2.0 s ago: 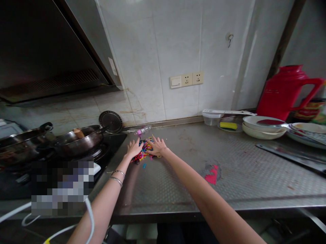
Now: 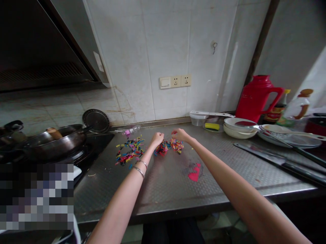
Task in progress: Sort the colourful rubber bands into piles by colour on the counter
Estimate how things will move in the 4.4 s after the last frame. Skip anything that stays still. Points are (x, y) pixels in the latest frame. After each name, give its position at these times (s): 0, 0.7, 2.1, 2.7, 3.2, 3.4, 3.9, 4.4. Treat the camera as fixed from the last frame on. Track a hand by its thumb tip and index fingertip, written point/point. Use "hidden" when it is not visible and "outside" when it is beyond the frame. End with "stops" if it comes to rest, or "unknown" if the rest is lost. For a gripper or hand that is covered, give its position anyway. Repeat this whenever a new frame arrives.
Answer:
left hand: (163, 135)/(164, 139) (158, 137)/(159, 138) (125, 167)/(128, 151) (126, 156)/(126, 154) (142, 139)/(142, 139) (153, 135)/(154, 134) (159, 137)/(160, 138) (139, 136)/(141, 135)
right hand: (173, 137)/(172, 134) (177, 131)/(176, 132) (126, 162)/(126, 150) (128, 154)/(129, 152) (151, 132)/(152, 133) (163, 129)/(163, 129) (169, 133)/(170, 135) (168, 135)/(165, 130)

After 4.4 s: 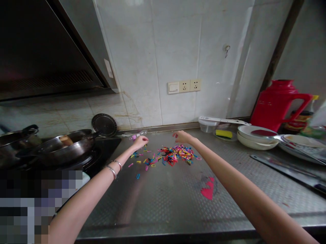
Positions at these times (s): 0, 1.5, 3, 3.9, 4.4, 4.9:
left hand: (147, 142)/(149, 141) (141, 155)/(144, 155) (136, 165)/(140, 163) (156, 149)/(158, 147) (138, 176)/(138, 167) (139, 173)/(143, 173)
right hand: (177, 142)/(173, 137) (147, 155)/(144, 156) (143, 165)/(140, 162) (173, 144)/(167, 141) (154, 167)/(149, 160) (156, 165)/(154, 166)

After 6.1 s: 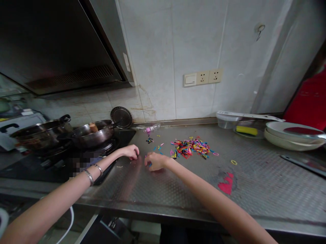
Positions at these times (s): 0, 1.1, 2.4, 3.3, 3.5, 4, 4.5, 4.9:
left hand: (137, 159)/(139, 156) (160, 141)/(161, 136) (165, 139)/(166, 137) (149, 136)/(149, 137) (149, 137)/(150, 138) (152, 141)/(152, 139) (152, 143)/(154, 144) (154, 142)/(155, 143)
right hand: (150, 169)/(146, 166) (194, 136)/(190, 133) (185, 134)/(182, 132) (158, 138)/(156, 135) (160, 138)/(157, 137) (160, 147)/(158, 144) (157, 150)/(155, 149) (161, 145)/(159, 146)

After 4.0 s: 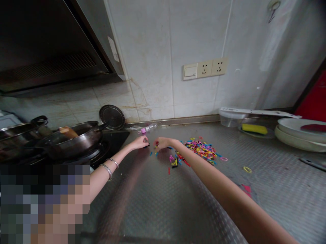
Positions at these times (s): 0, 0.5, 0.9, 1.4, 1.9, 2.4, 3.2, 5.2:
left hand: (147, 144)/(148, 141) (148, 147)/(150, 148) (150, 146)/(151, 147) (182, 135)/(183, 132) (170, 126)/(175, 125) (170, 151)/(170, 149) (169, 171)/(170, 173) unknown
right hand: (157, 151)/(154, 148) (154, 156)/(151, 154) (159, 150)/(156, 151) (192, 131)/(187, 130) (200, 131)/(196, 130) (203, 136)/(199, 133) (237, 157)/(229, 153) (225, 143)/(221, 144)

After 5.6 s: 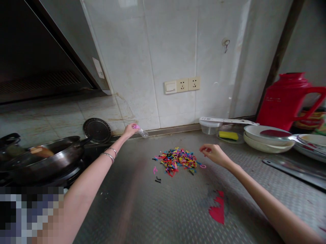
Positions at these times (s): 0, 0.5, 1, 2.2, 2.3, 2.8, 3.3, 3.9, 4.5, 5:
small clear bottle with pink cap: (141, 131) (161, 132) (163, 133) stops
left hand: (139, 130)/(138, 125) (161, 129)/(157, 121) (164, 128)/(161, 123) (167, 137)/(161, 131) (166, 139)/(159, 132) (153, 146)/(155, 143) (157, 166)/(156, 167) (155, 183)/(157, 181) (153, 182)/(153, 183) (148, 186)/(149, 184)
right hand: (204, 151)/(200, 152) (204, 152)/(201, 152) (205, 152)/(201, 153) (205, 153)/(201, 153) (205, 153)/(201, 154) (200, 152)/(195, 150) (194, 157)/(191, 157) (193, 162)/(190, 163) (184, 170)/(179, 172) (160, 183)/(160, 178)

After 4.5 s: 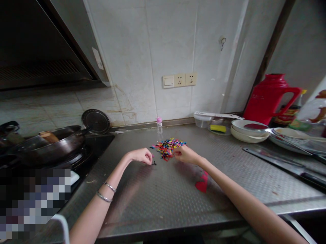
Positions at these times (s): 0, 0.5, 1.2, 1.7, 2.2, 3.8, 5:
left hand: (150, 165)/(150, 166) (146, 168)/(146, 167) (146, 156)/(146, 157) (154, 158)/(150, 160) (152, 155)/(152, 157) (145, 142)/(145, 145) (147, 145)/(147, 147)
right hand: (177, 156)/(173, 157) (157, 166)/(156, 163) (154, 164)/(152, 163) (176, 147)/(173, 148) (182, 145)/(179, 144) (162, 154)/(162, 154) (170, 158)/(170, 162)

